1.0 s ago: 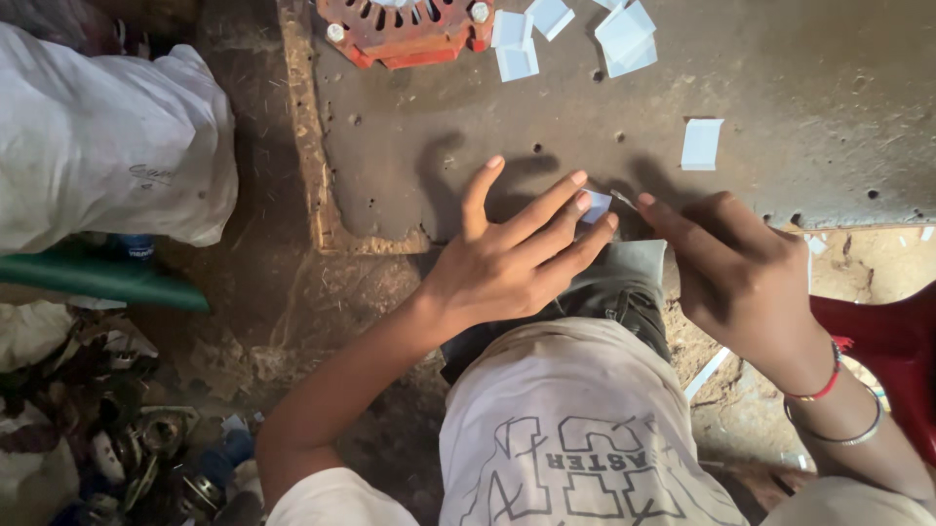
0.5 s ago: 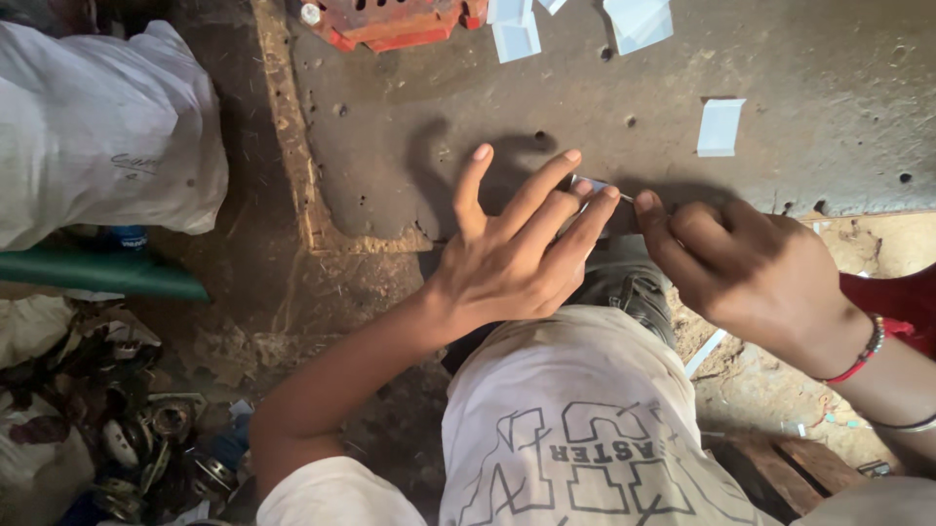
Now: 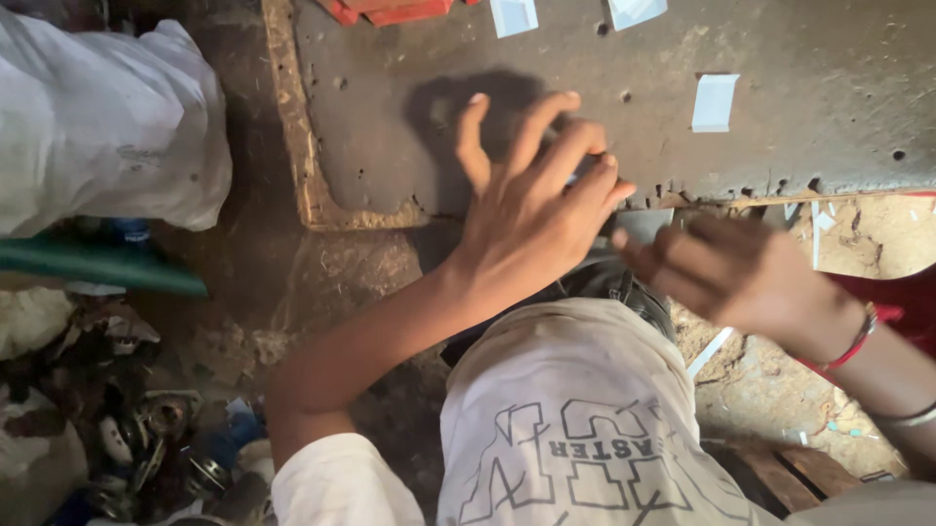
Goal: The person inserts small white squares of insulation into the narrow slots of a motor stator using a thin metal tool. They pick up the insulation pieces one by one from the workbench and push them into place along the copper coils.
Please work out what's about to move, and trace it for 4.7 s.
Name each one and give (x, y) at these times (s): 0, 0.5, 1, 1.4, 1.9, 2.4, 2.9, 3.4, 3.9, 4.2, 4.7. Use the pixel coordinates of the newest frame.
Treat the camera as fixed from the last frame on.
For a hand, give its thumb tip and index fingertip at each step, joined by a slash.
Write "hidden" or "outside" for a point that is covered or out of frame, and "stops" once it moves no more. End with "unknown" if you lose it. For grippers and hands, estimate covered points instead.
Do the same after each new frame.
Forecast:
thin metal tool: (628, 181) (632, 178) (608, 179) (591, 234) (615, 213) (641, 188) (609, 195) (621, 206) (633, 216) (609, 187) (610, 181)
white insulation square: (592, 165) (587, 171) (580, 172) (569, 188) (545, 31) stops
white insulation square: (714, 102) (714, 102) (714, 102) (714, 102) (711, 115) (596, 155) (580, 173) (563, 180) (581, 173) (587, 174) (579, 176)
left hand: (605, 197)/(607, 181) (566, 210)/(597, 181) (561, 223)/(579, 200) (563, 257)/(569, 196) (680, 198)/(689, 123) (595, 209)/(592, 174) (560, 209)/(584, 197) (593, 210)/(584, 173) (560, 208)/(579, 184) (559, 229)/(589, 195) (555, 220)/(582, 187)
right hand: (667, 256)/(620, 241) (701, 225)/(653, 182) (674, 230)/(624, 184) (666, 259)/(615, 231) (621, 317)/(590, 290) (713, 237)/(670, 192) (691, 243)/(631, 188) (671, 240)/(619, 209) (707, 248)/(656, 211) (687, 232)/(631, 183) (674, 241)/(624, 183)

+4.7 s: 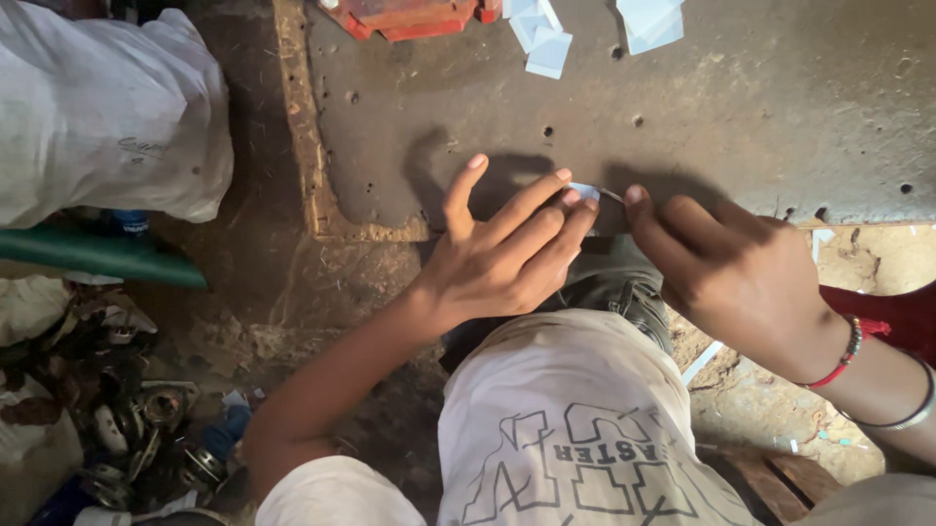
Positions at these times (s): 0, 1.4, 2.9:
thin metal tool: (613, 194) (761, 176) (606, 219)
white insulation square: (582, 194) (561, 70) (561, 70)
white insulation square: (648, 13) (639, 129) (576, 193)
left hand: (556, 234)/(584, 202) (591, 199)/(616, 154) (582, 244)/(604, 180)
right hand: (677, 256)/(626, 198) (767, 201)/(757, 179) (691, 253)/(629, 207)

